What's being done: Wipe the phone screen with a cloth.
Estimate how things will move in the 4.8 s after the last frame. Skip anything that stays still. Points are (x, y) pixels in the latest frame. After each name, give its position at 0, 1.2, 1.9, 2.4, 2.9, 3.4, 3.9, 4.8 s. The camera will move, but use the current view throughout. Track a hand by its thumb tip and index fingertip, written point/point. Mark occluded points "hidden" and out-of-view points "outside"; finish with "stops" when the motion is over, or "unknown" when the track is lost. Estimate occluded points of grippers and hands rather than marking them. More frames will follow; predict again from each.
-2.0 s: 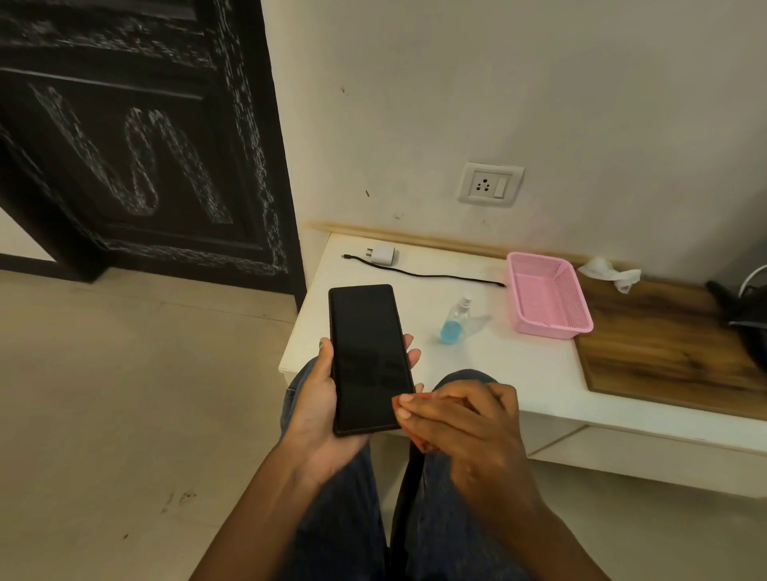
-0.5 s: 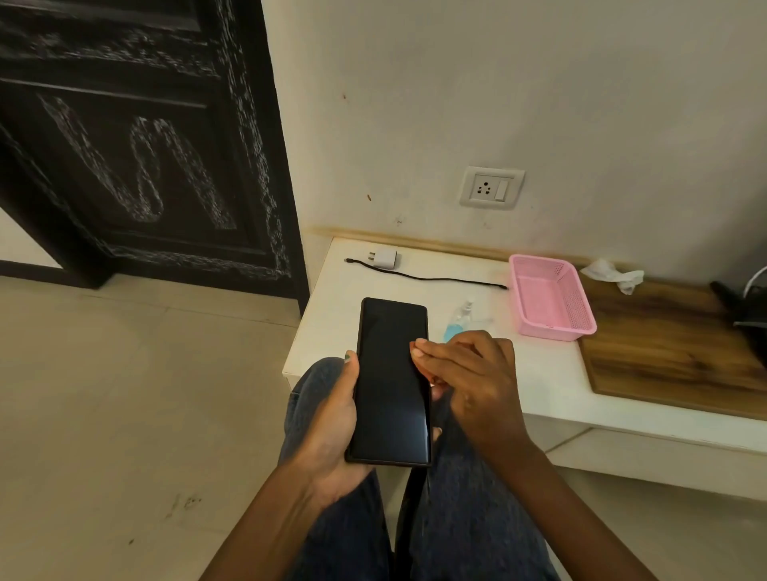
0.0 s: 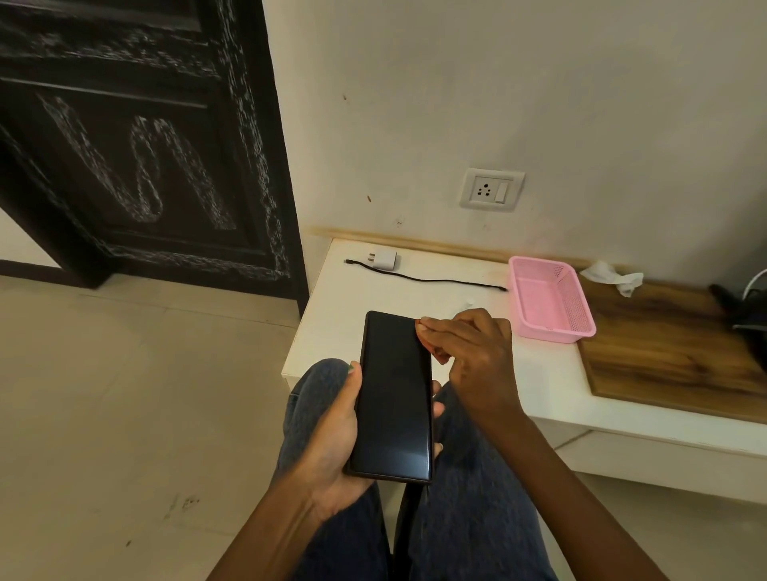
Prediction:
orange cloth: (431, 345) (408, 377) (416, 372) (429, 367) (411, 364) (441, 367) (469, 347) (427, 347)
left hand: (360, 362)/(419, 369) (368, 367)/(422, 385) (375, 366)/(427, 380) (372, 367)/(425, 374) (369, 365)/(420, 374) (365, 368)/(419, 381) (378, 370)/(433, 385) (370, 364)/(422, 375)
right hand: (444, 335)/(428, 321) (406, 369)/(414, 340) (398, 373)/(414, 381) (439, 353)/(439, 342) (400, 376)/(415, 347) (457, 346)/(456, 341) (468, 332)/(469, 315) (428, 395)/(410, 362)

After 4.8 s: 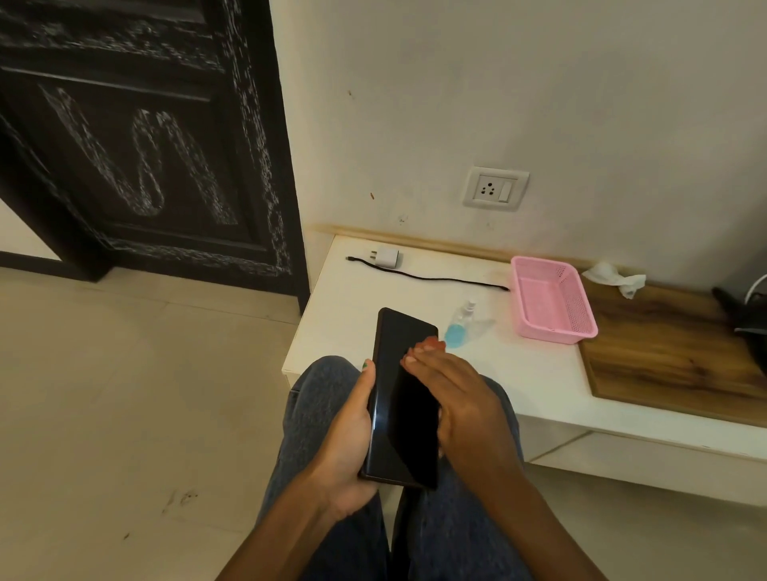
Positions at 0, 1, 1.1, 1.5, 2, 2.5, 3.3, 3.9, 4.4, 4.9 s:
black smartphone: (403, 398) (392, 398) (393, 403) (393, 401) (400, 406) (405, 406) (417, 410) (416, 410) (418, 409) (418, 404)
orange cloth: (430, 346) (420, 347) (426, 354) (418, 336) (418, 320) hidden hidden hidden hidden hidden
left hand: (374, 362)/(425, 374) (363, 364)/(410, 374) (363, 365)/(413, 378) (368, 364)/(413, 375) (377, 364)/(424, 380) (383, 365)/(432, 381) (396, 365)/(444, 388) (402, 365)/(444, 388) (404, 364)/(450, 387) (402, 360)/(446, 381)
right hand: (431, 394)/(413, 361) (416, 402)/(394, 365) (422, 404)/(404, 368) (411, 385)/(392, 351) (407, 365)/(398, 333) (410, 359)/(405, 331) (426, 349)/(424, 323) (431, 360)/(416, 328) (436, 359)/(421, 324) (439, 355)/(419, 316)

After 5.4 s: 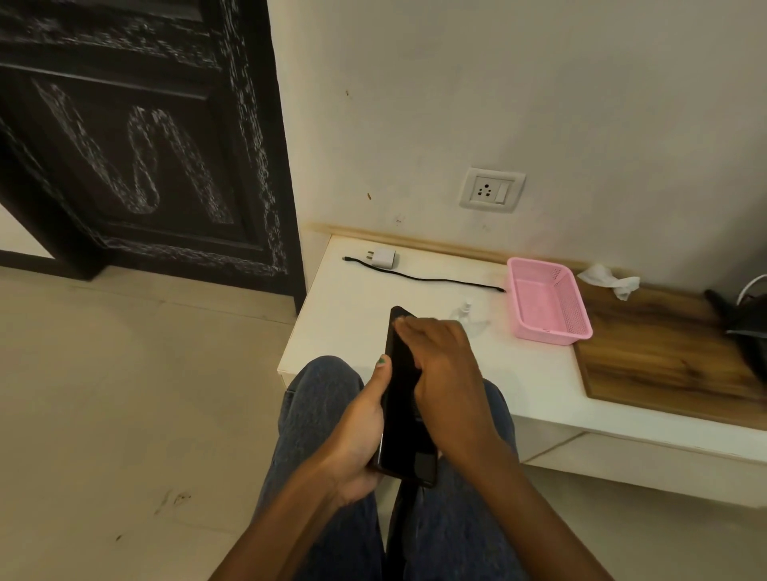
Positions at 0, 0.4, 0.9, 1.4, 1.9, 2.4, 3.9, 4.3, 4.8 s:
black smartphone: (404, 398) (390, 389) (396, 399) (409, 401) (409, 394) (400, 389) (411, 396) (378, 376) (373, 372)
orange cloth: hidden (392, 365) (402, 352) (412, 339) (424, 324) (412, 346) hidden (411, 370) (413, 410)
left hand: (388, 355)/(437, 373) (366, 356)/(416, 366) (378, 358)/(423, 367) (381, 363)/(429, 374) (384, 356)/(431, 369) (376, 354)/(421, 366) (377, 359)/(428, 371) (346, 345)/(401, 362) (333, 345)/(396, 356)
right hand: (418, 360)/(407, 324) (392, 434)/(432, 424) (404, 380)/(393, 348) (416, 354)/(403, 323) (419, 366)/(407, 333) (421, 396)/(395, 359) (454, 384)/(431, 325) (424, 429)/(393, 386) (421, 449)/(392, 432)

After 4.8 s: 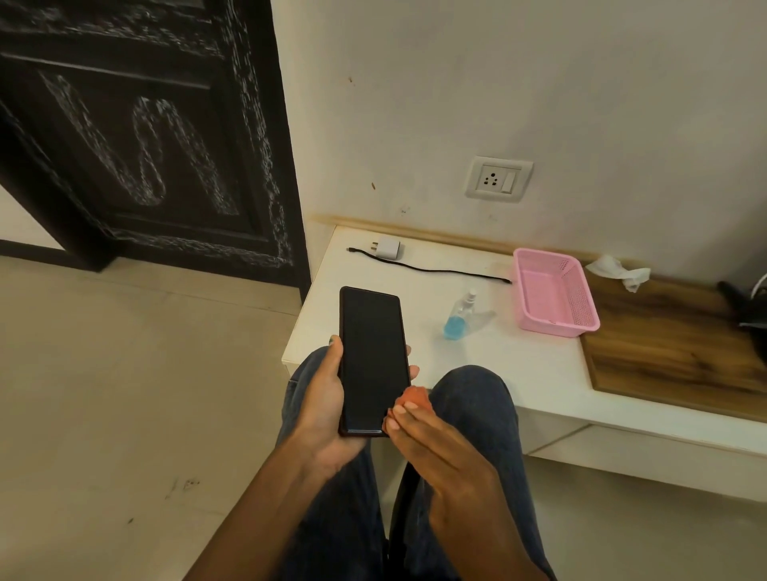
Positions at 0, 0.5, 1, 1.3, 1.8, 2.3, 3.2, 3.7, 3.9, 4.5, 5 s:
black smartphone: (374, 362) (369, 356) (379, 376) (385, 366) (408, 377) (379, 347) (399, 323) (410, 322) (408, 326) (414, 326) (417, 331)
orange cloth: (412, 399) (372, 384) (387, 340) (392, 399) (420, 304) (396, 375) (447, 432) (475, 390) (504, 387) (505, 358) (523, 361)
left hand: (334, 335)/(397, 346) (334, 336)/(388, 351) (358, 342)/(404, 343) (346, 342)/(408, 357) (378, 346)/(428, 352) (344, 325)/(398, 335) (366, 302)/(409, 304) (385, 296)/(414, 312) (386, 305)/(409, 318) (400, 308)/(413, 321) (400, 313)/(409, 327)
right hand: (419, 438)/(392, 421) (377, 440)/(350, 401) (378, 399)/(357, 365) (391, 436)/(370, 422) (438, 360)/(408, 319) (393, 406)/(372, 405) (463, 446)/(440, 432) (483, 398)/(471, 392) (508, 395)/(495, 379) (519, 367)/(514, 341) (531, 356)/(536, 346)

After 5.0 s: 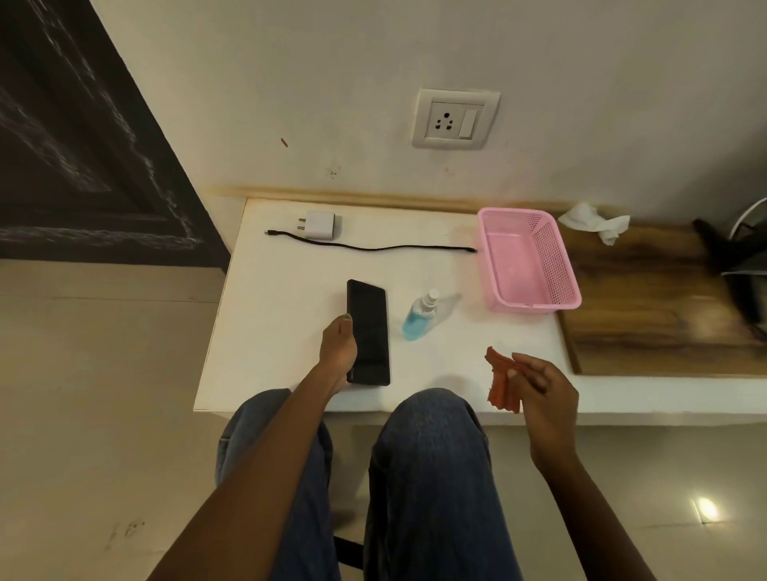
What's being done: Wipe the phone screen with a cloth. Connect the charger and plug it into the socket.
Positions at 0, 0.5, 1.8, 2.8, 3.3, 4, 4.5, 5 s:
orange cloth: (503, 380) (448, 360) (454, 356) stops
white charger adapter: (319, 224) (319, 224) (317, 223) (272, 268) (272, 275) (279, 271) (284, 272) (287, 272)
black charging cable: (370, 249) (370, 249) (370, 249) (370, 249) (374, 250) (342, 224) (341, 254) (323, 257)
left hand: (345, 320)/(359, 333) (346, 311)/(341, 314) (330, 270)/(305, 259) (287, 266)/(260, 257) (282, 266)/(249, 262) (290, 264)/(258, 258) (296, 267)/(261, 258) (291, 272)/(266, 256)
right hand: (511, 368)/(516, 353) (457, 349)/(459, 340) (321, 236)/(321, 202) (260, 273)/(253, 237) (275, 242)/(281, 231) (281, 232)/(276, 230) (292, 262)/(292, 258) (292, 255)/(298, 261)

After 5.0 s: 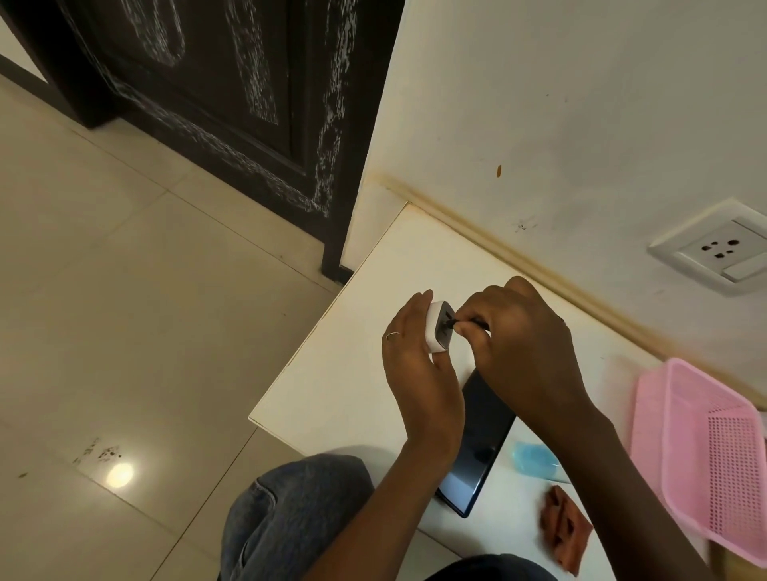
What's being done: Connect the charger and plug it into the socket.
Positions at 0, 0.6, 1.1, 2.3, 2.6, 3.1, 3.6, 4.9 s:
white charger adapter: (439, 326) (471, 333) (476, 323) hidden outside (766, 301) (744, 278) (745, 273)
black charging cable: (477, 322) (513, 344) (531, 349) outside outside (627, 386) (607, 372) (633, 375)
left hand: (445, 330)/(426, 294) (486, 335)/(463, 295) (492, 330)/(428, 272) (712, 484)/outside (662, 498)/(703, 536) (564, 450)/(595, 456) (548, 427)/(583, 428) (561, 442)/(592, 454)
right hand: (467, 318)/(470, 328) (463, 340)/(483, 301) (472, 360)/(493, 303) unknown

